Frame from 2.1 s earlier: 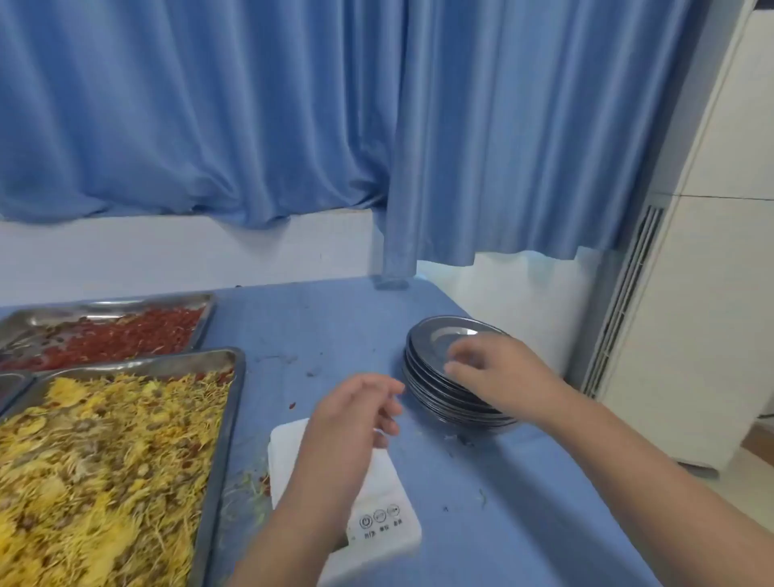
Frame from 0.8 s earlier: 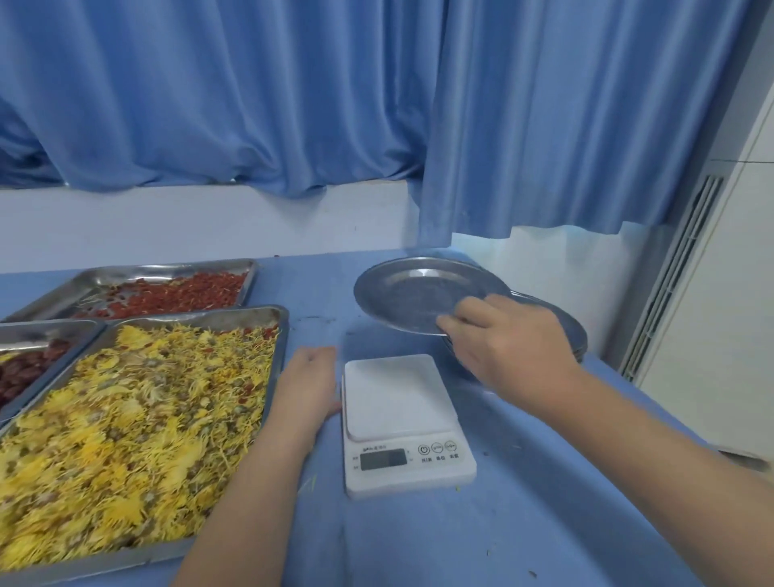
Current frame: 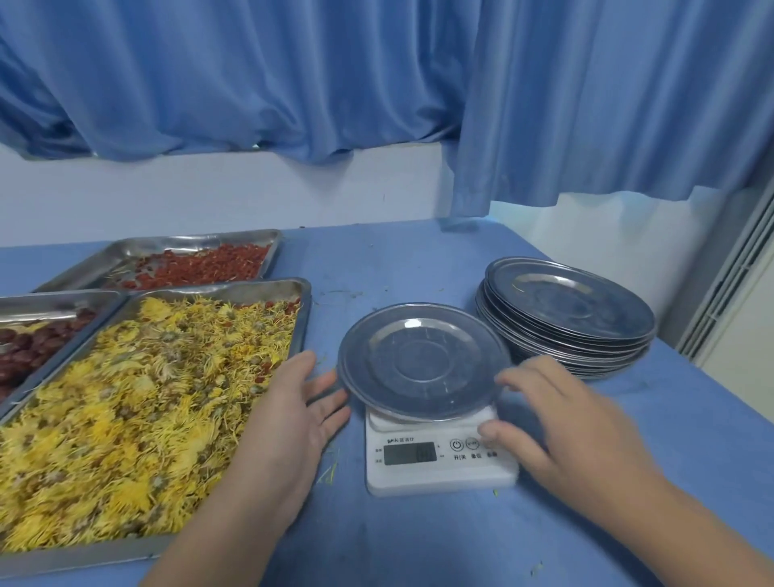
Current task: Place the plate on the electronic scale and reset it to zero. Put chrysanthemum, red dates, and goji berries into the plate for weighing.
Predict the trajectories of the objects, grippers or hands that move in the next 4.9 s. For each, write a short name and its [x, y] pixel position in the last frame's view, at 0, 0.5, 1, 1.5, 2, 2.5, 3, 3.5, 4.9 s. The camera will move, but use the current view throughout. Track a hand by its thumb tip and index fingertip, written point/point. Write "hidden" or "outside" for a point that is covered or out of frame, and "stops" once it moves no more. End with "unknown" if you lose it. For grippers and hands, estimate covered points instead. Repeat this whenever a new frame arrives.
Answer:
round steel plate: [423, 361] [389, 347] stops
flat yellow chrysanthemum flower: hidden hidden hidden hidden hidden hidden hidden [180, 353] [389, 341]
left hand: [317, 347]/[318, 339] [309, 347]/[314, 338] [278, 307]/[287, 304] [275, 318]/[291, 334] [266, 323]/[289, 334] [158, 270]/[180, 290] [170, 328]/[185, 315] [183, 352]/[180, 336] [383, 299]/[386, 304]
right hand: [479, 430]/[490, 390] [460, 478]/[450, 400] [445, 474]/[455, 418] [431, 467]/[442, 428] [428, 426]/[436, 420] [385, 366]/[431, 388] [381, 369]/[423, 395] [381, 370]/[425, 388] [385, 366]/[430, 380]

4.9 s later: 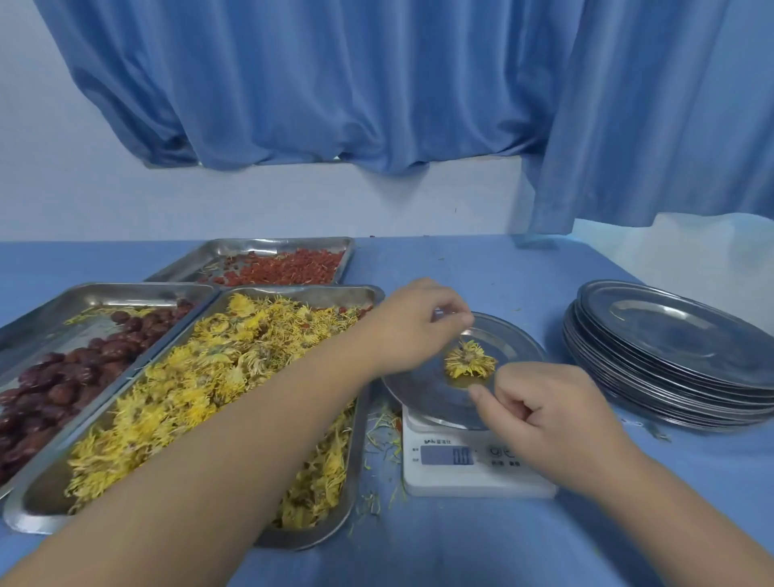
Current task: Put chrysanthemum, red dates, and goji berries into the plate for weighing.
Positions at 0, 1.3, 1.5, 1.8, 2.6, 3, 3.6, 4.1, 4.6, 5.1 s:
dried red date: hidden [165, 312] [234, 287] [397, 315] [436, 356] stops
pinch of red goji berries: hidden hidden hidden hidden hidden hidden hidden [307, 281] [310, 262] [415, 283]
left hand: [470, 315]/[471, 321] [162, 314]/[169, 314] [257, 286]/[263, 281] [405, 321]/[419, 315] [293, 250]/[289, 264] [324, 282]/[324, 286] [314, 278]/[324, 283] [308, 274]/[309, 279] [312, 257]/[319, 255] [413, 284]/[419, 276]
right hand: [475, 387]/[530, 410] [321, 382]/[339, 405] [367, 350]/[386, 380] [482, 284]/[478, 314] [433, 265]/[445, 284] [451, 253]/[455, 272] [445, 259]/[452, 280] [449, 261]/[457, 280] [450, 260]/[458, 279] [477, 221]/[482, 243]

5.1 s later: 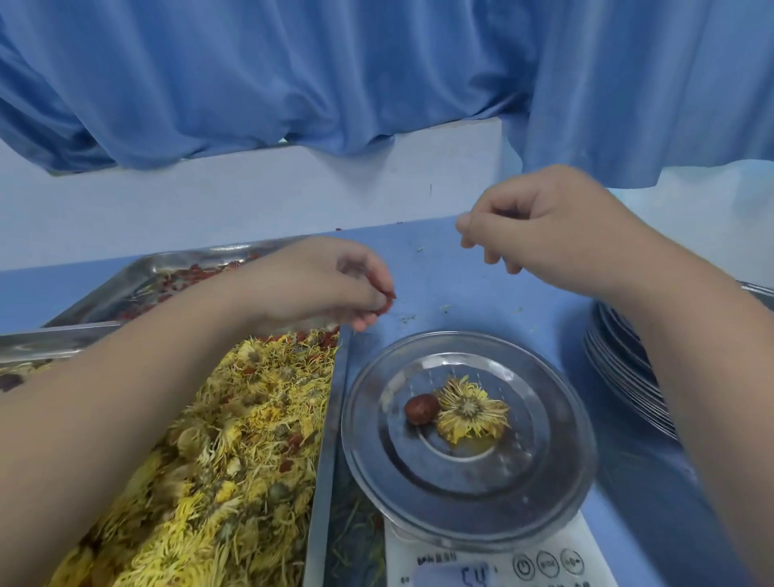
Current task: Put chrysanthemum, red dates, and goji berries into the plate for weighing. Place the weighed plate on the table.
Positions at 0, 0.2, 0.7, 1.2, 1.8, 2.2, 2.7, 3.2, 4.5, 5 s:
round steel plate: [467, 433] [467, 433] [467, 433] [467, 433] [467, 433] [467, 433] [467, 433] [467, 433] [344, 251] [355, 253]
flat yellow chrysanthemum flower: [469, 410] [469, 410] [469, 410] [469, 410] [469, 410] [469, 410] [469, 410] [469, 410] [353, 251] [360, 254]
dried red date: [421, 409] [421, 409] [421, 409] [421, 409] [421, 409] [421, 409] [421, 409] [421, 409] [321, 246] [340, 249]
pinch of red goji berries: [382, 303] [427, 332] [428, 377] [428, 377] [428, 377] [428, 377] [428, 377] [428, 377] [332, 241] [355, 246]
left hand: [380, 304]/[386, 295] [423, 334]/[439, 330] [418, 345]/[424, 338] [414, 371]/[433, 351] [406, 375]/[418, 370] [371, 332]/[378, 334] [241, 270]/[250, 264] [264, 270]/[268, 273] [260, 231]/[270, 234] [250, 212]/[258, 213]
right hand: [458, 213]/[468, 244] [481, 185]/[489, 223] [567, 308]/[584, 348] [540, 396]/[558, 428] [552, 393]/[572, 426] [526, 343]/[544, 379] [453, 307]/[469, 334] [476, 320]/[484, 346] [405, 268]/[401, 253] [372, 259]/[372, 254]

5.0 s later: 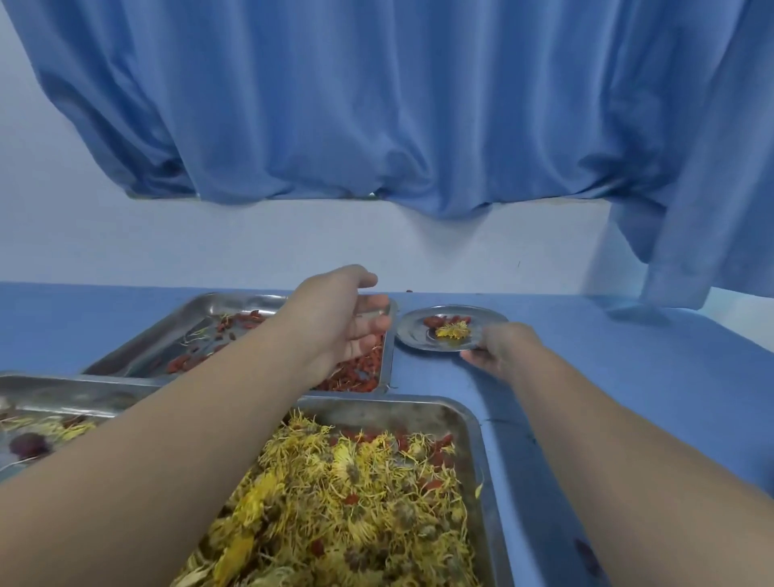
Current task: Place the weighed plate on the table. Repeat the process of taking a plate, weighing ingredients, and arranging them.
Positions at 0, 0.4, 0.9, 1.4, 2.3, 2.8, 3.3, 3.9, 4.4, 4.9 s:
round steel plate: [450, 329] [432, 305] [447, 310] stops
round steel plate: outside outside outside outside outside [639, 570] outside outside stops
flat yellow chrysanthemum flower: [453, 330] [438, 308] [448, 313] stops
dried red date: [434, 322] [428, 300] stops
pinch of red goji berries: [449, 320] [436, 299] [449, 303] stops
pale yellow chrysanthemum flower: hidden hidden hidden hidden hidden hidden hidden outside [342, 583] outside
left hand: [373, 278]/[380, 279] [374, 285]/[383, 286] [434, 320]/[449, 320] [687, 557]/outside outside [441, 583]/[468, 540] [177, 586]/[217, 536] outside [369, 549]/[336, 577] outside
right hand: [471, 339]/[468, 333] [441, 310]/[439, 302] [480, 317]/[477, 316] outside outside outside unknown

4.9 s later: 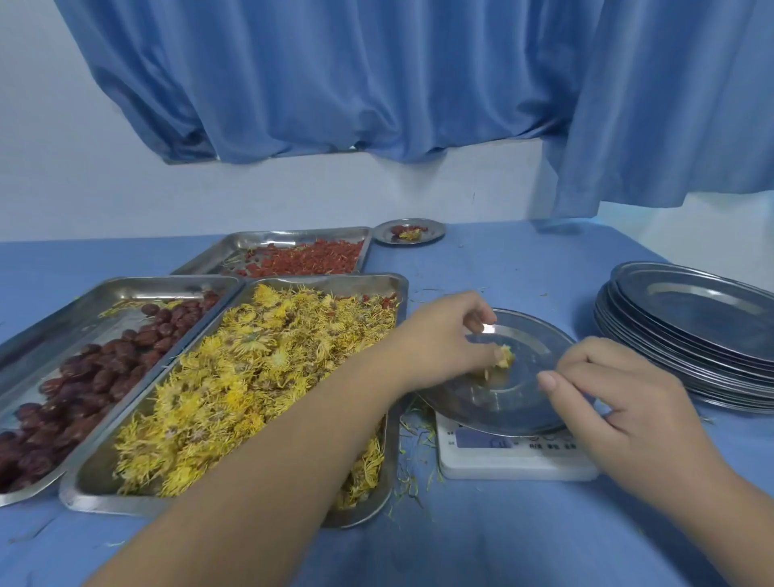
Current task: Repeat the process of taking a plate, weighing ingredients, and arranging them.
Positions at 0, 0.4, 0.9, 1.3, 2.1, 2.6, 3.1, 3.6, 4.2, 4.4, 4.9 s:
dried red date: hidden hidden hidden [178, 331] [306, 274] [468, 357] [475, 357] stops
left hand: [506, 348]/[497, 323] [382, 317]/[391, 309] [171, 310]/[172, 328] [178, 337]/[188, 328] [334, 273]/[342, 274] [464, 328]/[468, 310] [338, 254]/[327, 264] [325, 281]/[332, 281] [322, 275]/[317, 272] [326, 275]/[322, 275] [324, 261]/[328, 263]
right hand: [546, 370]/[566, 407] [470, 359]/[488, 387] [399, 370]/[410, 395] [420, 364]/[433, 394] [473, 320]/[484, 355] [453, 224]/[451, 245] [454, 238]/[468, 255] [459, 235]/[470, 256] [459, 236]/[473, 255] [461, 234]/[473, 255] [462, 234]/[479, 253]

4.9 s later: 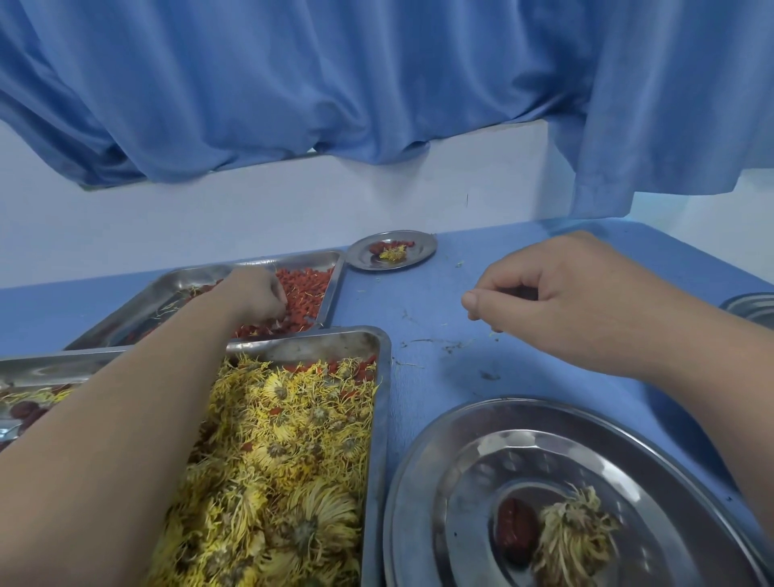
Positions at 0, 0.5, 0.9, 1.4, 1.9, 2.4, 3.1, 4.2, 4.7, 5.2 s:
round steel plate: [562, 523] [562, 523] [562, 523] [562, 523] [562, 523] [548, 534] [404, 298] [394, 298] stops
round steel plate: [752, 310] [752, 310] [752, 310] [752, 310] [752, 310] [752, 310] [752, 310] [752, 310] [752, 310] [717, 311]
pale yellow chrysanthemum flower: [573, 539] [573, 539] [573, 539] [573, 539] [573, 539] [557, 520] [410, 296] [400, 294] stops
dried red date: [516, 529] [516, 529] [516, 529] [516, 529] [516, 529] [502, 513] [389, 292] [376, 289] stops
pinch of red goji berries: [273, 309] [315, 284] [483, 418] [526, 490] [526, 490] [496, 474] [403, 283] [386, 282] stops
left hand: [276, 309]/[282, 312] [318, 302]/[321, 294] [502, 444]/[519, 431] [518, 423]/[530, 403] [413, 416]/[453, 424] [288, 419]/[357, 417] [174, 418]/[252, 390] [210, 431]/[265, 402] [363, 469]/[398, 468] [351, 470]/[390, 468]
right hand: [469, 292]/[498, 311] [483, 263]/[505, 288] [655, 335]/[649, 375] outside [716, 519]/[698, 476] [688, 548]/[648, 502] [466, 316]/[456, 307] [431, 307]/[435, 310] outside outside

